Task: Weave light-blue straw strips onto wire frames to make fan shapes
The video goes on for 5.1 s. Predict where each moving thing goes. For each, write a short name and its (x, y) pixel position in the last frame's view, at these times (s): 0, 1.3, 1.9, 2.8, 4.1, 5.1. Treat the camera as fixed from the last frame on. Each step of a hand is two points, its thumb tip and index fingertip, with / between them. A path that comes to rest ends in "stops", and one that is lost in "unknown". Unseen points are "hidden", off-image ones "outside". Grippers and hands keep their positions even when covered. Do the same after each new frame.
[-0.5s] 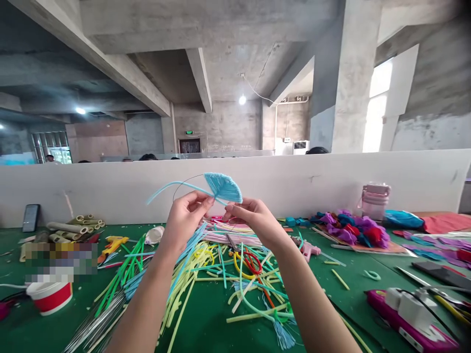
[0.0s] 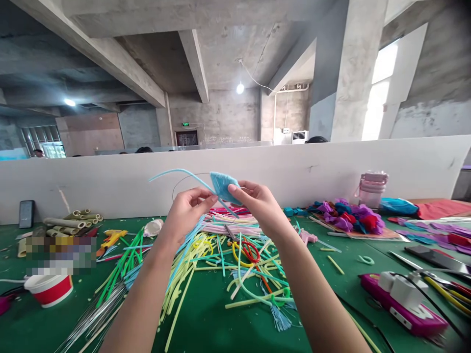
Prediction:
light-blue woven fan on wire frame: (225, 187) (211, 177) (210, 180) (208, 178) (219, 185) (225, 234)
light-blue straw strip: (190, 174) (171, 182) (177, 188) (175, 194) (181, 186) (229, 185)
left hand: (220, 196)/(217, 198) (214, 186)/(205, 196) (215, 189)/(206, 197) (216, 186)/(211, 195) (218, 193)/(215, 200) (220, 234)/(216, 238)
right hand: (229, 186)/(224, 189) (234, 185)/(233, 196) (228, 191)/(234, 191) (236, 178)/(225, 189) (238, 178)/(229, 185) (227, 200)/(227, 208)

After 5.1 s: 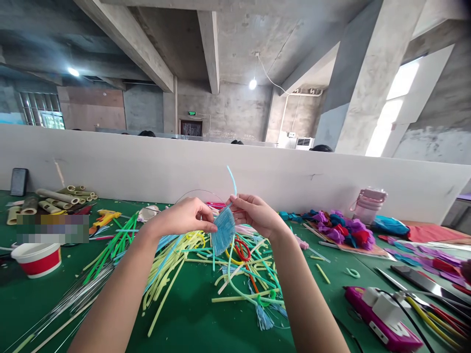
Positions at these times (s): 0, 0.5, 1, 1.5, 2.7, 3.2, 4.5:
light-blue woven fan on wire frame: (223, 230) (220, 223) (244, 184) (219, 188) (210, 190) (204, 192) (197, 185)
light-blue straw strip: (233, 182) (245, 177) (307, 176) (275, 182) (266, 181) (257, 185) (251, 173)
left hand: (218, 230)/(213, 234) (216, 220)/(212, 223) (172, 172)/(180, 173) (216, 181)/(216, 180) (213, 179)/(209, 176) (220, 188)/(218, 185) (211, 181)/(211, 183)
right hand: (229, 197)/(228, 205) (222, 204)/(225, 202) (262, 175)/(266, 176) (238, 183)/(239, 183) (230, 184)/(231, 186) (227, 185)/(225, 188) (224, 188)/(223, 190)

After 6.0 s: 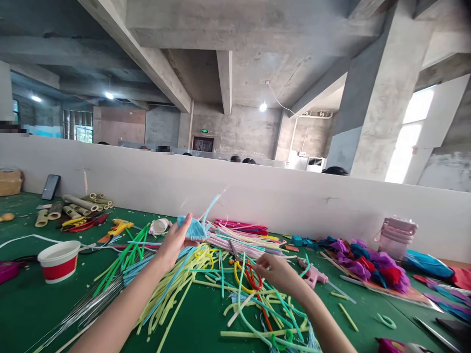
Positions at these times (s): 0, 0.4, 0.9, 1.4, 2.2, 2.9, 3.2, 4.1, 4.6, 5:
light-blue woven fan on wire frame: (194, 228) (191, 253) (201, 256) (193, 247) (185, 249) (189, 251) stops
light-blue straw strip: (211, 206) (208, 234) (202, 234) stops
scissors with red and yellow handles: (247, 273) (235, 268) (236, 270) (259, 258) (226, 284) (223, 282) (222, 284) (216, 289) stops
left hand: (195, 216)/(199, 223) (190, 237)/(196, 243) (197, 236)/(203, 247) (189, 238)/(198, 242) (180, 236)/(194, 239) (186, 238)/(198, 242) (188, 238)/(201, 244) (189, 241)/(200, 246) stops
right hand: (253, 263)/(254, 266) (247, 272)/(242, 263) (248, 277)/(244, 259) (255, 252)/(260, 250) (226, 290)/(227, 279) (217, 294)/(223, 280) (214, 298)/(224, 277) (212, 301)/(220, 288) (209, 302)/(218, 289) (207, 302)/(217, 292)

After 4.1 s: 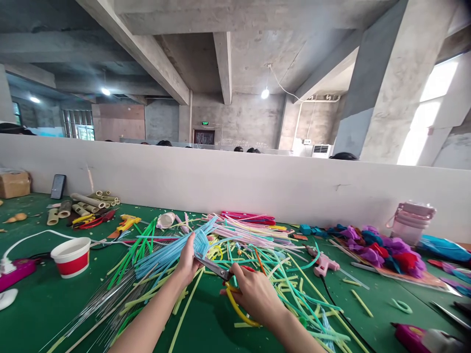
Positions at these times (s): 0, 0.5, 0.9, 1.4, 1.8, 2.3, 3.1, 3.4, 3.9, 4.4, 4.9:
light-blue woven fan on wire frame: (201, 243) (200, 242) (201, 243) (200, 240) (200, 234) (215, 253) (210, 253) (209, 253) (210, 254) (207, 256) (211, 253)
scissors with red and yellow handles: (230, 280) (229, 280) (229, 282) (241, 274) (256, 249) (265, 258) (261, 249) (260, 245) (257, 244) (254, 246) (260, 251)
left hand: (198, 233)/(209, 237) (196, 230)/(209, 239) (197, 233)/(209, 239) (196, 230)/(209, 234) (202, 232)/(202, 238) (220, 249)/(223, 249) (217, 250)/(216, 239) (217, 249)/(219, 241) (217, 249)/(219, 241) (215, 250)/(220, 244) (217, 248)/(217, 245)
right hand: (225, 289)/(232, 277) (222, 290)/(230, 278) (220, 290)/(229, 281) (225, 277)/(235, 271) (249, 258)/(256, 240) (267, 263)/(261, 248) (267, 260)/(254, 247) (260, 253)/(252, 240) (257, 242)/(253, 238) (244, 250)/(251, 241) (257, 268)/(263, 251)

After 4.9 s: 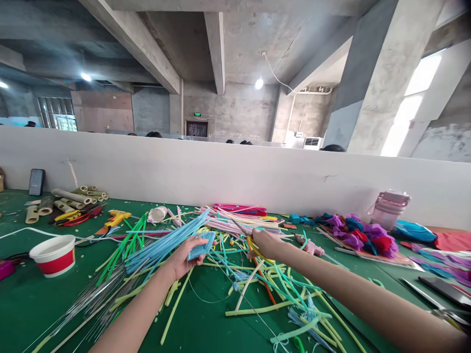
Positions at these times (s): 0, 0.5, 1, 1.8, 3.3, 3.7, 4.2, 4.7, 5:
light-blue woven fan on wire frame: (202, 245) (206, 226) (236, 199) (241, 195) (229, 206) (209, 204) (211, 206) (215, 207) (216, 208)
light-blue straw strip: hidden hidden (229, 255) (229, 255) (229, 255) (229, 255) (227, 259) (237, 212) (243, 202)
scissors with red and yellow handles: (250, 241) (267, 267) stops
left hand: (208, 240)/(209, 238) (205, 206)/(216, 216) (220, 185)/(226, 199) (225, 200)/(221, 205) (228, 198)/(228, 202) (212, 196)/(209, 199) (212, 197)/(209, 201) (212, 196)/(212, 197) (216, 207)/(214, 195)
right hand: (248, 257)/(254, 241) (225, 211)/(228, 223) (253, 191)/(251, 199) (261, 188)/(259, 196) (240, 198)/(243, 208) (227, 224)/(232, 234) (221, 256)/(226, 256) (240, 216)/(237, 213) (245, 206)/(242, 198)

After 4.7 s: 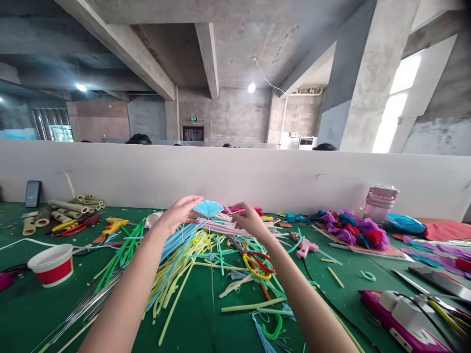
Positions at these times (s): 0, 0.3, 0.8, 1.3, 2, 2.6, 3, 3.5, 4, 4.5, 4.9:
light-blue woven fan on wire frame: (208, 209) (209, 209) (208, 211) (211, 205) (214, 204) (219, 202) (223, 201) (223, 206) (211, 223) (211, 236) (218, 213)
light-blue straw strip: (230, 213) (232, 203) (240, 203) (235, 204) (225, 206) (219, 213) (215, 213) (211, 214) (198, 224) (188, 229) hidden
left hand: (205, 199)/(206, 200) (209, 208)/(207, 197) (204, 204)/(206, 204) (206, 199)/(209, 199) (208, 205)/(207, 201) (211, 207)/(212, 205) (213, 226)/(211, 220) (207, 217)/(205, 220) (210, 205)/(210, 210) (189, 216)/(185, 219) (201, 204)/(195, 209)
right hand: (233, 216)/(231, 214) (235, 206)/(233, 199) (239, 191)/(229, 202) (226, 198)/(227, 204) (231, 204)/(233, 208) (228, 211)/(225, 211) (227, 209)/(228, 214) (232, 212)/(229, 212) (229, 212)/(225, 213) (229, 243)/(234, 245) (234, 222)/(234, 220)

